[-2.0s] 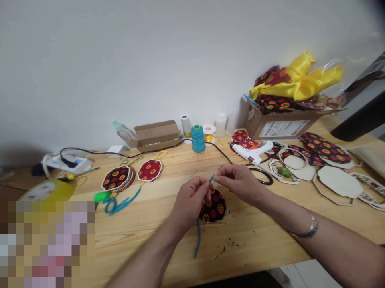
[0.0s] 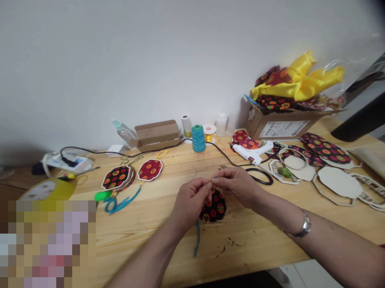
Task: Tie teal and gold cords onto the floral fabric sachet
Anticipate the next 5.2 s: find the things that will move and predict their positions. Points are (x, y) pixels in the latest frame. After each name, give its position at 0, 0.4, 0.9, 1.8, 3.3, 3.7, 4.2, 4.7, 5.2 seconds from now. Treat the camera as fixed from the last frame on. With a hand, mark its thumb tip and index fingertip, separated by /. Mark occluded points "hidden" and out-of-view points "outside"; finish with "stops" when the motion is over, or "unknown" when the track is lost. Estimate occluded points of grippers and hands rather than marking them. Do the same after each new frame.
teal cord bundle: (197, 220) (213, 181) (210, 172) (212, 203) (198, 215) (194, 215) (192, 214) (191, 215) (192, 213)
black scissors: (255, 173) (255, 173) (255, 173) (255, 173) (255, 173) (255, 173) (255, 173) (255, 173) (244, 181)
left hand: (213, 183)/(214, 193) (212, 184)/(217, 187) (196, 175)/(197, 166) (212, 182)/(214, 192) (205, 177)/(207, 182) (205, 179)/(208, 185) (204, 177)/(207, 182) (200, 176)/(203, 181) (201, 176)/(204, 180)
right hand: (211, 181)/(214, 183) (222, 165)/(222, 171) (235, 156)/(237, 162) (221, 228)/(221, 239) (217, 175)/(203, 156) (203, 162)/(196, 161) (195, 102)/(193, 108) (198, 89)/(188, 81) (252, 180)/(249, 177)

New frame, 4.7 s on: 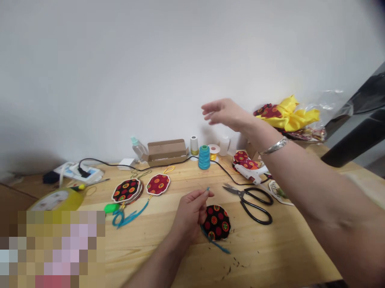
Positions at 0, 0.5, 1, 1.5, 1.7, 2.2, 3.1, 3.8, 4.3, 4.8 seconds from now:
black scissors: (248, 198) (248, 199) (252, 198) (250, 201) (247, 204) (242, 204) (254, 207) (263, 199) stops
left hand: (211, 191)/(212, 196) (211, 191)/(212, 196) (212, 190)/(213, 195) (210, 190)/(211, 194) (215, 193)/(217, 199) (217, 196)/(219, 203) (204, 184)/(209, 190) (187, 180)/(208, 179) (193, 182)/(207, 179) (212, 190)/(212, 197)
right hand: (210, 119)/(202, 113) (255, 198)/(252, 196) (247, 205)/(250, 201) (240, 211)/(252, 213) (236, 214)/(248, 215) (233, 213)/(243, 217) (257, 225)/(262, 215) (214, 199)/(209, 191) (206, 203)/(207, 205) (211, 190)/(211, 193)

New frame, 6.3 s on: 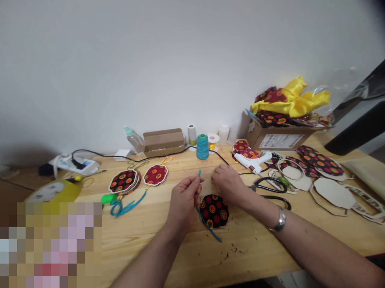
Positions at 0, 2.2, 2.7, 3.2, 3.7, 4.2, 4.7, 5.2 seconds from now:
teal cord bundle: (199, 210) (204, 204) (205, 213) (206, 214) (205, 212) (205, 211) (206, 212) (214, 179)
left hand: (202, 177)/(203, 180) (207, 180)/(211, 187) (210, 182)/(213, 189) (210, 182)/(214, 188) (211, 182)/(214, 188) (210, 180)/(212, 187) (212, 184)/(214, 193) (212, 182)/(215, 191)

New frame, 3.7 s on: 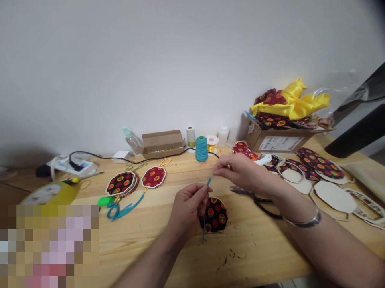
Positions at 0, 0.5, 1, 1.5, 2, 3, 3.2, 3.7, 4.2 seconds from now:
teal cord bundle: (203, 216) (203, 215) (204, 216) (212, 183) (219, 170) (208, 187) (206, 206) (204, 219) (203, 224)
left hand: (210, 185)/(212, 192) (209, 184)/(210, 191) (211, 187)/(213, 196) (210, 186)/(214, 195) (201, 180)/(204, 188) (214, 190)/(216, 195) (210, 188)/(212, 192) (209, 186)/(210, 190) (209, 186)/(209, 190)
right hand: (216, 170)/(218, 176) (209, 183)/(205, 184) (207, 184)/(211, 188) (221, 164)/(217, 173) (247, 144)/(254, 154) (211, 221)/(204, 226) (215, 241)/(207, 249) (213, 273)/(207, 275) (215, 284)/(208, 284)

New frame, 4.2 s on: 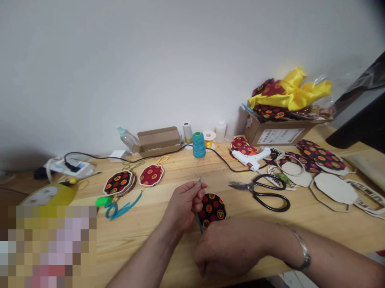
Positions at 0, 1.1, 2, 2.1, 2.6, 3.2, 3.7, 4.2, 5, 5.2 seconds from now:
teal cord bundle: (199, 222) (196, 230) (198, 229) (197, 229) (198, 231) (198, 232) (197, 230) (196, 223) stops
black scissors: (259, 190) (255, 189) (239, 193) (237, 193) (236, 191) (235, 191) (235, 189) (245, 189) (263, 182) (263, 182)
left hand: (205, 183)/(205, 187) (203, 182)/(205, 184) (203, 181)/(204, 184) (205, 182)/(206, 186) (210, 185)/(210, 190) (209, 185)/(210, 189) (207, 183)/(207, 188) (198, 177)/(197, 180) (201, 179)/(202, 182) (201, 179)/(202, 183)
right hand: (212, 280)/(206, 280) (268, 196)/(261, 191) (229, 195)/(238, 208) (228, 197)/(238, 210) (226, 196)/(237, 207) (226, 198)/(235, 207) (229, 198)/(242, 201) (242, 199)/(252, 197) (222, 186)/(220, 188) (223, 187)/(222, 190)

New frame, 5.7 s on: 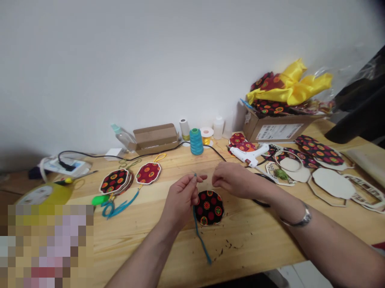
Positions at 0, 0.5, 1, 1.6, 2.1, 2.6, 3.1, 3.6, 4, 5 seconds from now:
left hand: (201, 177)/(203, 182) (204, 180)/(208, 187) (203, 180)/(206, 186) (203, 180)/(208, 186) (204, 180)/(209, 187) (204, 179)/(208, 186) (203, 180)/(208, 185) (203, 179)/(207, 185) (194, 174)/(199, 178) (192, 174)/(195, 179)
right hand: (217, 181)/(214, 185) (213, 167)/(211, 172) (207, 184)/(204, 180) (208, 170)/(212, 178) (205, 178)/(209, 184) (204, 182)/(206, 183) (208, 167)/(210, 177) (204, 181)/(205, 181) (196, 166)/(202, 166) unknown

